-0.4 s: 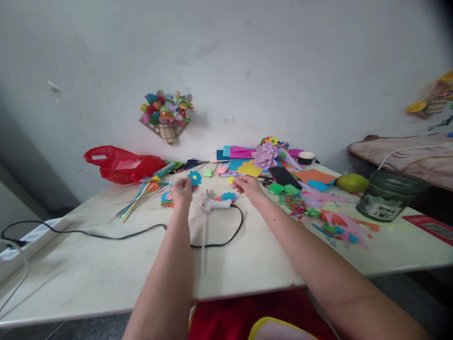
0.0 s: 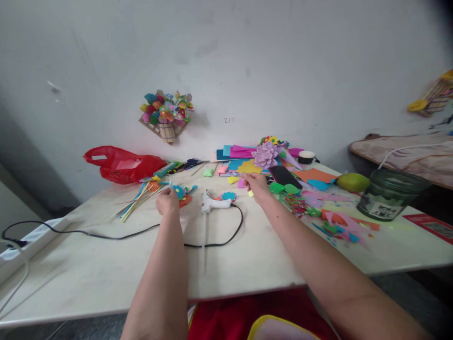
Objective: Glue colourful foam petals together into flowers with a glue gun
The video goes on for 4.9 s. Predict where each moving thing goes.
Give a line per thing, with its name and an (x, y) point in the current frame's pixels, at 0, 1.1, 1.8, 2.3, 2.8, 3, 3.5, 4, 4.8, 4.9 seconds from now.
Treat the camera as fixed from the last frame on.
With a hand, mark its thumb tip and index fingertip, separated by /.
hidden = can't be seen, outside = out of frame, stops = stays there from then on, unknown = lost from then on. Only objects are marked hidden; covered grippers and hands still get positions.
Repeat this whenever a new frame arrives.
left hand: (174, 190)/(172, 190) (222, 189)/(222, 187) (215, 187)/(216, 179) (221, 191)/(227, 185) (221, 188)/(226, 184) (222, 187)/(223, 182) (226, 185)/(218, 175) (233, 184)/(223, 173) (232, 187)/(233, 171) (233, 188)/(235, 172)

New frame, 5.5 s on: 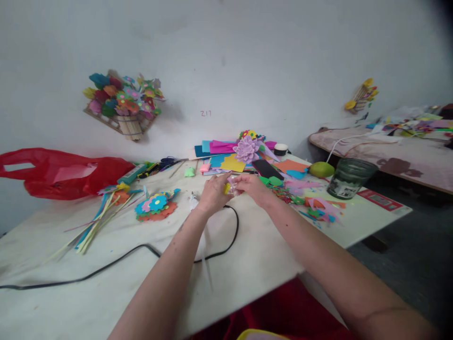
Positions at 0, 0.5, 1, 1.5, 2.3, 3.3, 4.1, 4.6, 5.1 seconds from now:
left hand: (232, 194)/(231, 174) (231, 192)/(228, 176) (226, 199)/(226, 180) (223, 198)/(228, 187) (225, 197)/(229, 186) (231, 197)/(232, 191) (226, 196)/(224, 183) (227, 196)/(224, 185) (229, 198)/(225, 187)
right hand: (234, 186)/(231, 184) (237, 189)/(233, 187) (236, 192)/(228, 189) (231, 192)/(228, 191) (235, 194)/(232, 195) (244, 178)/(243, 178) (241, 185)/(240, 188) (237, 193)/(235, 191) (236, 190)/(233, 189)

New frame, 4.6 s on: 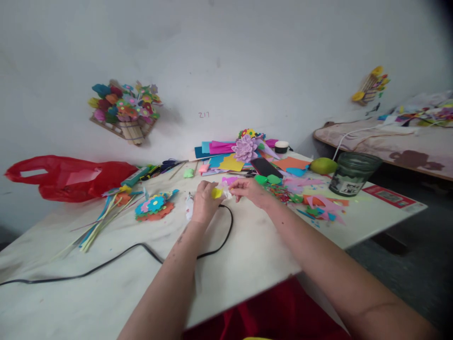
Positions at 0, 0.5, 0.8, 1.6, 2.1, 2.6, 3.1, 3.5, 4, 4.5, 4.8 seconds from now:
small bag of bright yellow clay: (218, 194) (219, 194) (219, 194) (221, 195) (222, 195) (221, 195) (222, 196) (220, 194) (230, 191) (244, 192) (248, 199)
left hand: (223, 196)/(219, 184) (225, 197)/(220, 187) (224, 197)/(220, 186) (226, 197)/(223, 187) (226, 197)/(223, 188) (226, 198)/(224, 188) (226, 198)/(225, 189) (224, 197)/(221, 188) (235, 194)/(230, 187) (250, 199)/(243, 190) (247, 191)/(240, 182)
right hand: (230, 192)/(229, 190) (230, 189)/(227, 188) (230, 193)/(230, 192) (233, 192)/(226, 190) (232, 196)/(226, 194) (232, 195)/(227, 196) (233, 193)/(228, 194) (241, 180)/(239, 179) (243, 175)/(243, 175) (255, 166)/(253, 168) (249, 169)/(249, 171)

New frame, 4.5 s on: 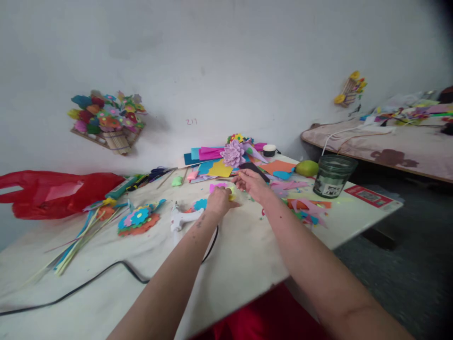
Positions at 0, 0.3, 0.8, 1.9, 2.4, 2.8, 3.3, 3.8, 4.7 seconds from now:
small bag of bright yellow clay: (231, 198) (231, 209) stops
small bag of pale yellow clay: (229, 192) (227, 193) (224, 195) (222, 194) stops
left hand: (238, 205)/(232, 196) (234, 198)/(227, 189) (187, 195)/(186, 193) (183, 198)/(183, 197) stops
right hand: (239, 173)/(238, 175) (234, 176)/(235, 178) (228, 186)/(227, 185) (223, 186)/(225, 192) (218, 191)/(222, 197) (215, 197)/(221, 199) (217, 195)/(223, 197) (217, 196)/(222, 198) (215, 199)/(222, 203)

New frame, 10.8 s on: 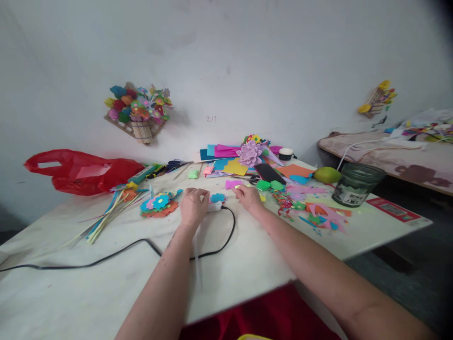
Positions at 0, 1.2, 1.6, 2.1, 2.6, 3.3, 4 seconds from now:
small bag of pale yellow clay: (237, 188) hidden hidden hidden hidden (247, 189) (247, 189)
left hand: (207, 194)/(208, 194) (205, 195)/(206, 195) (199, 190)/(200, 190) (196, 190)/(198, 190) (206, 200)/(210, 194) (204, 210)/(214, 205) (199, 209)/(212, 207)
right hand: (233, 189)/(234, 195) (233, 189)/(232, 192) (231, 187)/(230, 188) (230, 195)/(230, 197) (230, 191)/(226, 190) (220, 195)/(218, 193) (219, 203)/(218, 201)

